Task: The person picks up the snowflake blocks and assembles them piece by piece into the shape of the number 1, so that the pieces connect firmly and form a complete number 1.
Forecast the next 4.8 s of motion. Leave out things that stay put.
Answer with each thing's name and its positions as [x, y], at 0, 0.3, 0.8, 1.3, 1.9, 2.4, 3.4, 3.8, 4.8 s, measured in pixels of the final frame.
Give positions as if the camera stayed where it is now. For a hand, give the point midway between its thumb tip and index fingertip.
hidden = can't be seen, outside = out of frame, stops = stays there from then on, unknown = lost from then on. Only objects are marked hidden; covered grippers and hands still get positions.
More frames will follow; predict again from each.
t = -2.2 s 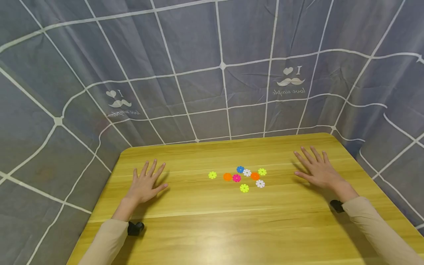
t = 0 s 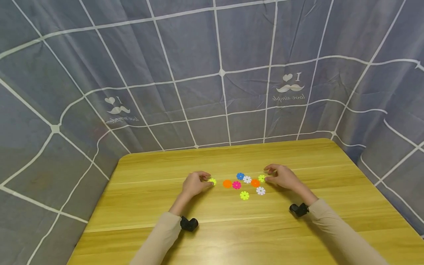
yellow snowflake block: [213, 182] [212, 181] [212, 181] [213, 181] [213, 181] [213, 181] [219, 177] [223, 177] [228, 177]
yellow snowflake block: [262, 178] [262, 178] [262, 179] [263, 178] [263, 178] [262, 176] [250, 171] [247, 171] [241, 171]
left hand: [210, 180] [212, 181] [212, 183] [213, 182] [211, 182] [210, 181] [218, 176] [221, 175] [225, 175]
right hand: [263, 175] [262, 176] [260, 180] [260, 180] [261, 178] [260, 174] [250, 171] [247, 170] [240, 170]

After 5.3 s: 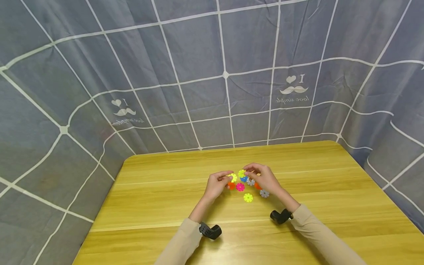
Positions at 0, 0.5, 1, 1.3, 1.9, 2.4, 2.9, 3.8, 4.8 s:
yellow snowflake block: [242, 174] [240, 175] [240, 176] [240, 176] [240, 175] [241, 174] [239, 175] [235, 176] [233, 178]
right hand: [242, 172] [240, 173] [241, 175] [240, 176] [240, 174] [242, 173] [240, 174] [244, 177] [247, 192]

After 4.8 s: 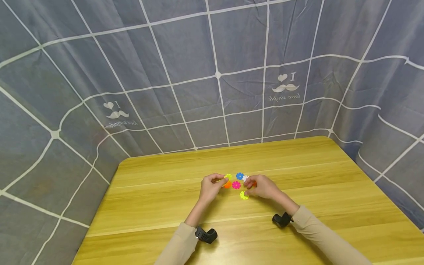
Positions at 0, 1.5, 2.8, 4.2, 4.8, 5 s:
yellow snowflake block: [244, 195] [244, 185] [235, 177] stops
right hand: [242, 191] [242, 184] [234, 175] stops

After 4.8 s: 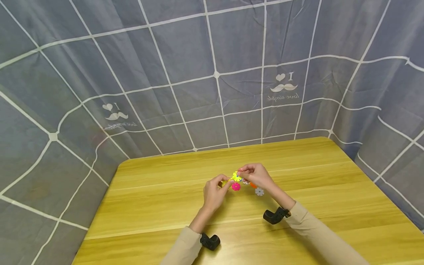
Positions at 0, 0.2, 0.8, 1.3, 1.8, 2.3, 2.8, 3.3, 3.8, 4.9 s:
yellow snowflake block: [224, 183] [223, 183] [222, 181] [221, 179] [217, 179] [218, 182] [219, 183] [220, 188] [222, 193] [222, 194]
yellow snowflake block: [231, 180] [230, 179] [232, 177] [225, 178] [220, 178] [222, 180] [223, 181] [224, 184] [224, 187] [225, 189]
yellow snowflake block: [236, 177] [236, 175] [236, 174] [229, 176] [224, 176] [226, 177] [227, 179] [223, 178] [226, 180] [228, 182]
white snowflake block: [259, 191] [259, 191] [259, 191] [259, 191] [259, 191] [259, 190] [259, 190] [260, 189] [257, 185] [245, 176]
left hand: [231, 182] [230, 180] [231, 177] [226, 178] [223, 178] [224, 180] [225, 182] [222, 181] [224, 183] [226, 183]
right hand: [236, 174] [235, 172] [237, 170] [242, 170] [254, 179] [257, 190] [257, 193] [258, 192] [255, 184] [244, 175]

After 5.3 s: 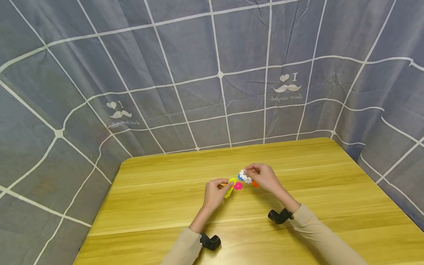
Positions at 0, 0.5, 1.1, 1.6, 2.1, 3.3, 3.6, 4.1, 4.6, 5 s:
yellow snowflake block: [233, 181] [233, 182] [233, 182] [234, 183] [233, 182] [233, 185] [231, 186] [225, 184] stops
white snowflake block: [242, 174] [238, 175] [236, 176] [236, 177] [236, 177] [235, 179] [233, 179] [231, 181] stops
right hand: [242, 172] [238, 173] [236, 174] [236, 175] [236, 175] [238, 173] [245, 171] [252, 177] [254, 182] [254, 184]

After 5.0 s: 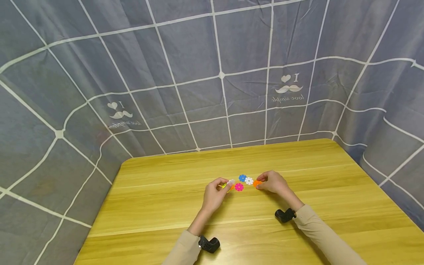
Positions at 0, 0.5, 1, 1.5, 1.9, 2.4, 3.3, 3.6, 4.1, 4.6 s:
yellow snowflake block: [223, 185] [223, 185] [228, 190] [230, 190] [231, 190] [233, 191] [234, 191] [234, 191] [235, 193] [227, 187]
orange snowflake block: [257, 183] [258, 183] [257, 182] [252, 179] [249, 178] [245, 177] [241, 178] stops
right hand: [255, 185] [257, 184] [256, 182] [252, 180] [249, 178] [244, 175] [241, 177] [241, 176] [241, 179] [239, 176]

